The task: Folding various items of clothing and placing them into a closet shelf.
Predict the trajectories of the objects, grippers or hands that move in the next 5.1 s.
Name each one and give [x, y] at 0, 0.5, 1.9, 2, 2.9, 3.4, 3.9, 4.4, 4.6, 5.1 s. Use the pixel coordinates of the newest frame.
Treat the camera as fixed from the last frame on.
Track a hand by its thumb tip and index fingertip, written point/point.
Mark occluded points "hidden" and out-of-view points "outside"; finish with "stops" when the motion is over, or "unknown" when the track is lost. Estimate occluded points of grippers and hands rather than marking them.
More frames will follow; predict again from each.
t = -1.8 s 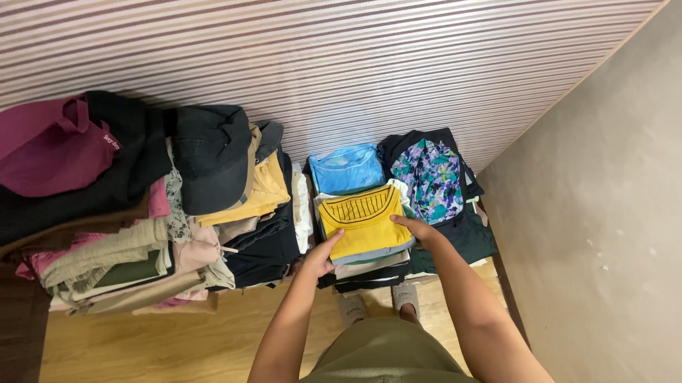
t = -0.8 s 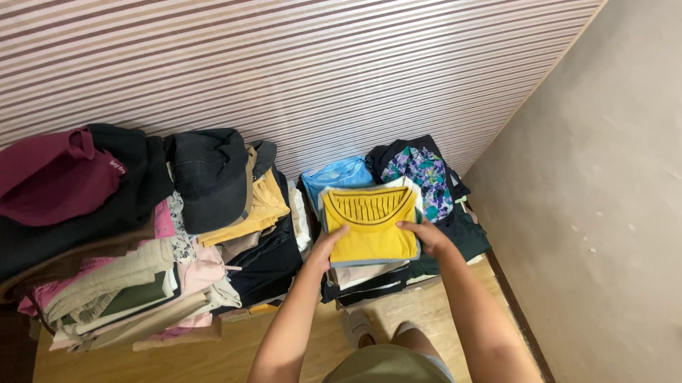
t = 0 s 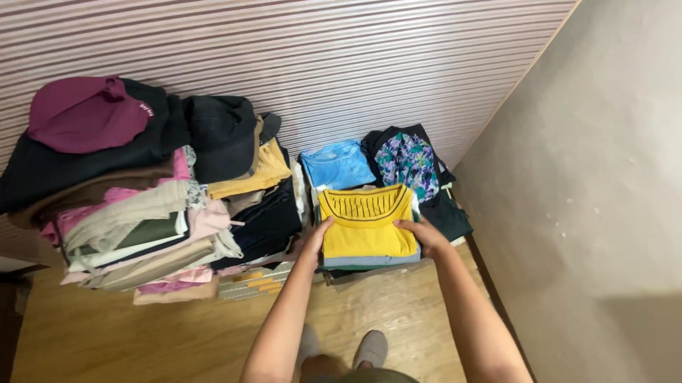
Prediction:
stack of folded shirts with yellow top: [368, 227] [330, 193] [160, 253] [132, 279] outside outside outside outside outside outside
left hand: [331, 218]/[338, 217] [282, 172]/[264, 144] [90, 241]/[73, 202] [62, 266]/[50, 223] outside outside outside outside outside outside
right hand: [396, 222]/[392, 212] [369, 191]/[369, 186] [192, 249]/[204, 235] [163, 279]/[177, 261] outside outside outside outside outside outside

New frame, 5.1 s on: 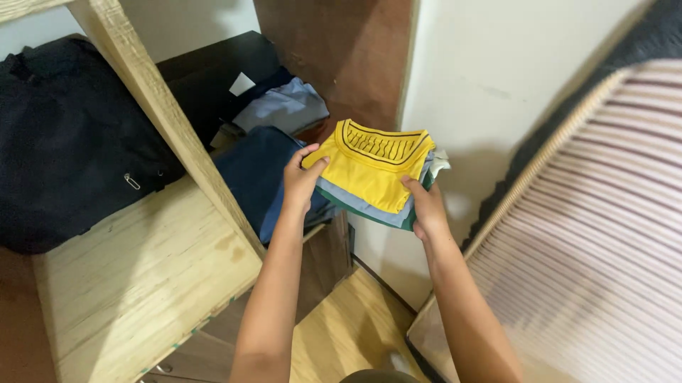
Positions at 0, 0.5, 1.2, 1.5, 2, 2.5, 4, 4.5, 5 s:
stack of folded shirts with yellow top: [372, 170] [355, 126] [359, 131] [345, 119] [341, 127] [338, 132] [325, 131] [336, 137] [337, 142]
left hand: [326, 159]/[318, 147] [310, 120]/[297, 111] [321, 117]/[313, 99] [341, 116]/[329, 102] [338, 123]/[327, 111] [344, 127]/[334, 110] [316, 142]/[302, 124] [311, 136]/[282, 130] [319, 130]/[303, 125]
right hand: [405, 179]/[404, 168] [380, 139]/[399, 123] [374, 148]/[373, 142] [361, 127]/[358, 124] [362, 128]/[353, 129] [376, 116]/[361, 119] [344, 125]/[337, 119] [367, 133]/[377, 141] [358, 156]/[359, 162]

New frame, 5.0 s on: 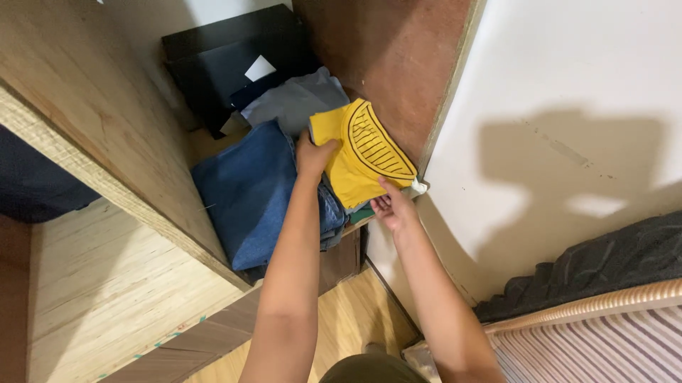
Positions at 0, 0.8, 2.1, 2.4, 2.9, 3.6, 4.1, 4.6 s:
stack of folded shirts with yellow top: [359, 157] [359, 157] [350, 159] [348, 162] [345, 156] [359, 167] [358, 186] [359, 189]
left hand: [338, 141]/[322, 130] [331, 139]/[336, 134] [317, 149]/[305, 135] [318, 150]/[302, 130] [315, 141]/[279, 119] [329, 143]/[316, 116] [353, 165]/[336, 148] [316, 150]/[322, 136]
right hand: [381, 179]/[383, 183] [380, 172]/[386, 170] [373, 176]/[373, 165] [375, 167]/[377, 155] [383, 157]/[386, 167] [343, 148]/[340, 132] [355, 155]/[351, 144] [349, 153]/[346, 140]

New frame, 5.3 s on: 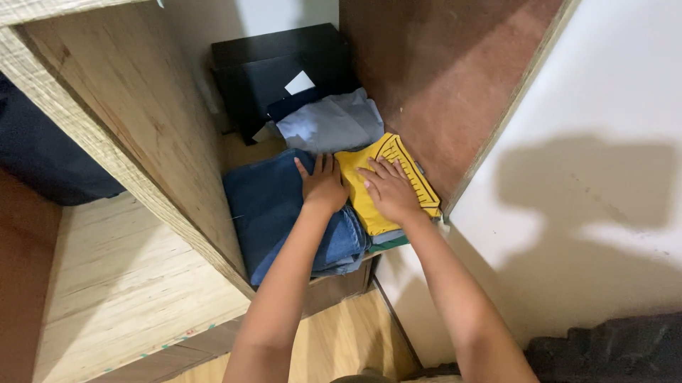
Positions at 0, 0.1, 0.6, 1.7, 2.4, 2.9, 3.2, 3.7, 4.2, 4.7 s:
stack of folded shirts with yellow top: [386, 188] [389, 188] [392, 187] [393, 187] [402, 193] [410, 205] [418, 202] [429, 188] stops
left hand: [344, 179]/[332, 155] [349, 175]/[340, 148] [364, 197]/[366, 167] [371, 173]/[375, 152] [390, 169]/[386, 154] [374, 187]/[370, 170] [394, 215]/[388, 196] [429, 265]/[433, 234] outside/[468, 360] outside
right hand: [368, 182]/[360, 168] [369, 185]/[363, 169] [381, 222]/[371, 189] [389, 177]/[383, 175] [389, 163]/[389, 152] [390, 187]/[393, 172] [418, 214]/[422, 197] [441, 265]/[452, 243] outside/[474, 369] outside

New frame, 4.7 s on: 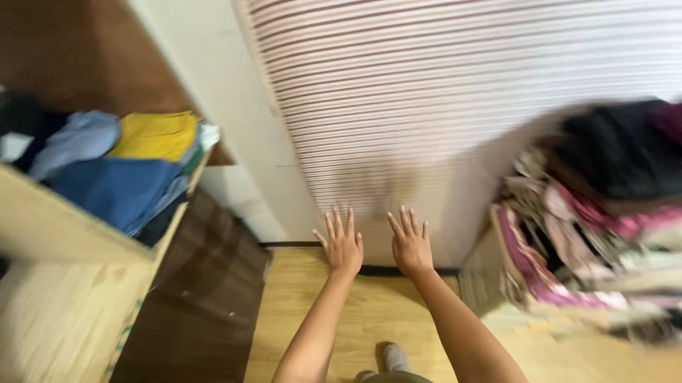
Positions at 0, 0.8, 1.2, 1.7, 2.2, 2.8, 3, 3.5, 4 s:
left hand: [359, 232]/[352, 207] [563, 351]/[578, 313] outside outside outside outside outside outside outside
right hand: [395, 237]/[390, 211] outside/[603, 357] outside outside outside outside outside outside outside

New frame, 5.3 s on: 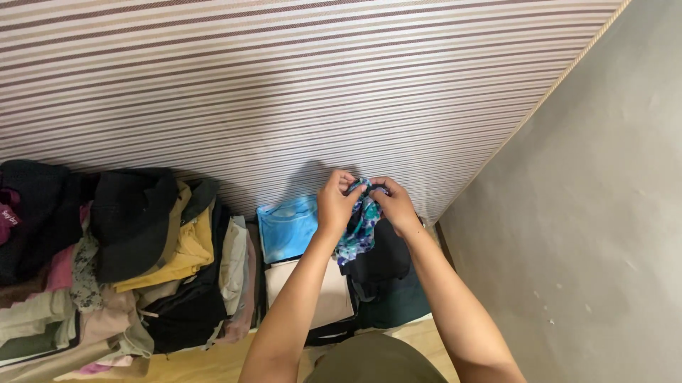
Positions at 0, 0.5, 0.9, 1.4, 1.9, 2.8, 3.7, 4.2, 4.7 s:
purple and teal floral garment: [359, 223] [363, 206] [356, 207] [353, 220] [308, 233] [277, 206] [299, 250] [291, 254] [291, 254]
folded black garment: [384, 253] [384, 253] [384, 253] [384, 253] [384, 253] [384, 253] [384, 253] [367, 211] [373, 215]
left hand: [364, 186]/[351, 179] [366, 191]/[354, 172] [354, 209]/[352, 171] [332, 228]/[332, 213] [289, 230]/[286, 223] [261, 193]/[241, 190] [317, 290]/[312, 283] [355, 233]/[337, 217] [366, 244]/[365, 228]
right hand: [371, 194]/[368, 184] [374, 187]/[366, 169] [368, 207]/[361, 178] [364, 191]/[368, 182] [346, 219]/[348, 213] [317, 188]/[310, 172] [336, 266]/[333, 260] [361, 245]/[360, 219] [369, 221]/[377, 214]

